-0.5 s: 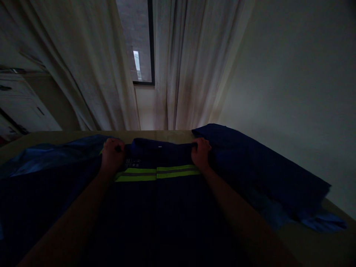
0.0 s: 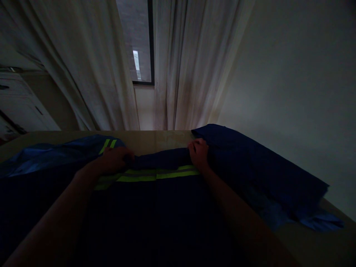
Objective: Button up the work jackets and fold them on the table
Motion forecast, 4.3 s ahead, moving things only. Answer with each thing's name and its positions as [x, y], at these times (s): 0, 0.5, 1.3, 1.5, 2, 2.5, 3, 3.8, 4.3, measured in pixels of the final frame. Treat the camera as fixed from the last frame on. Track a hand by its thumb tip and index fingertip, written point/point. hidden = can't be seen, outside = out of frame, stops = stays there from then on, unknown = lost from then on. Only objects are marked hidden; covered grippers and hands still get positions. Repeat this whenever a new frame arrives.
navy work jacket with reflective stripes: [157, 208] [159, 205] [154, 207] [153, 212] [148, 224] [148, 226] [153, 229] [152, 223] [152, 227]
left hand: [122, 163]/[131, 161] [170, 170]/[173, 158] [138, 165]/[142, 160] unknown
right hand: [190, 142]/[189, 148] [181, 144]/[182, 148] [159, 164]/[163, 152] unknown

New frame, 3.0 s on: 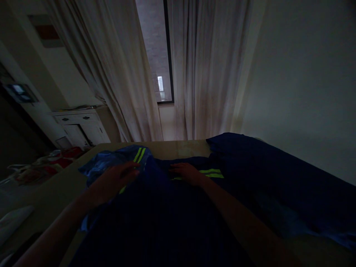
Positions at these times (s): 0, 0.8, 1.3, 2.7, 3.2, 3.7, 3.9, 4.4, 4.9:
navy work jacket with reflective stripes: [170, 214] [169, 211] [170, 214] [186, 227] [181, 228] [190, 216] [190, 209] [180, 206] [182, 208]
left hand: [139, 173]/[141, 168] [140, 219]/[148, 206] [136, 213]/[142, 199] [124, 209]/[138, 197] [128, 204]/[140, 194] [201, 171]/[200, 157] [209, 169]/[208, 155] [211, 179]/[215, 176] [197, 160]/[201, 164]
right hand: [179, 174]/[168, 171] [180, 172]/[169, 170] [179, 168]/[173, 164] [235, 155]/[237, 151] [240, 174]/[231, 162] [256, 165]/[253, 161] [259, 166]/[257, 164] [216, 196]/[210, 195] [216, 193]/[207, 185]

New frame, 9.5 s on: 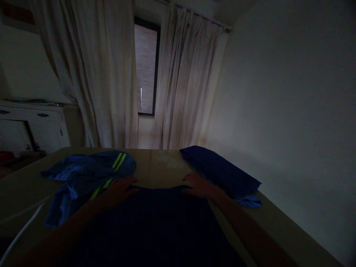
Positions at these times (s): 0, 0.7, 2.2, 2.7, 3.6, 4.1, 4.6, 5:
navy work jacket with reflective stripes: [159, 228] [181, 219] [226, 180] stops
light blue work jacket with reflective stripes: [86, 177] [86, 177] [149, 206] [134, 205] [134, 208] [140, 209] [148, 210] [145, 211]
left hand: [134, 189]/[136, 181] [158, 208]/[160, 202] [151, 232]/[159, 213] [83, 190]/[72, 184] unknown
right hand: [184, 193]/[182, 183] [227, 242]/[224, 236] [178, 192]/[178, 183] [180, 193]/[180, 195] [172, 212]/[166, 195] unknown

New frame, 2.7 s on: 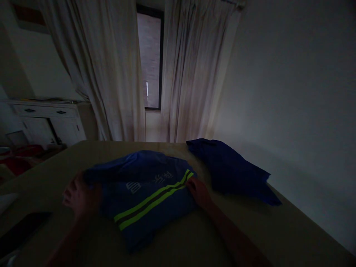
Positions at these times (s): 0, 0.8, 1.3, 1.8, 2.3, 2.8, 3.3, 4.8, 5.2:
light blue work jacket with reflective stripes: [145, 191] [145, 194] [150, 195] [157, 196] [154, 197] [157, 186] [159, 181] [160, 198] [159, 192]
right hand: [187, 183]/[187, 184] [179, 199]/[174, 183] unknown

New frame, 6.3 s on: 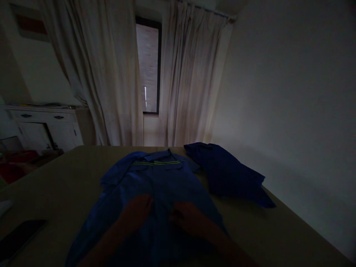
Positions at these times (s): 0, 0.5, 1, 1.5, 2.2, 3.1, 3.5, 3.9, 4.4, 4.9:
left hand: [152, 199]/[150, 206] [159, 197]/[158, 203] [158, 198]/[160, 200] [158, 197]/[160, 200] [159, 200]/[163, 195] [159, 202]/[164, 195] [160, 202]/[163, 198] [160, 200]/[159, 207] [159, 197]/[159, 205] [157, 205]/[162, 201]
right hand: [170, 219]/[172, 219] [162, 209]/[162, 209] [162, 208]/[161, 209] [161, 205]/[162, 208] [162, 205]/[162, 207] [164, 207]/[163, 209] [162, 206]/[162, 210] [162, 205]/[162, 207] stops

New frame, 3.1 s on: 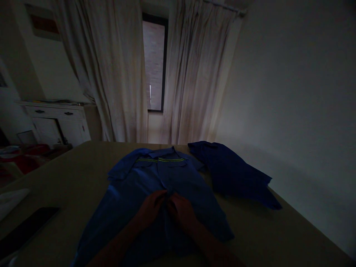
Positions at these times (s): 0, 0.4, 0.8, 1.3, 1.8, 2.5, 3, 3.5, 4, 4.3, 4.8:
light blue work jacket with reflective stripes: [161, 196] [159, 196] [158, 196] [158, 195] [159, 196] [159, 203] [158, 203] [159, 204] [159, 208] stops
left hand: [163, 197]/[168, 191] [164, 198]/[167, 193] [164, 195]/[163, 202] [163, 192]/[163, 200] [162, 200]/[166, 196] unknown
right hand: [167, 203]/[166, 205] [166, 201]/[166, 205] [166, 201]/[166, 202] [165, 201]/[166, 203] [166, 201]/[167, 201] [167, 199]/[165, 197] [164, 195]/[164, 196] [165, 193]/[164, 194] [171, 182]/[168, 181] [164, 190]/[161, 188] [163, 188]/[162, 188]

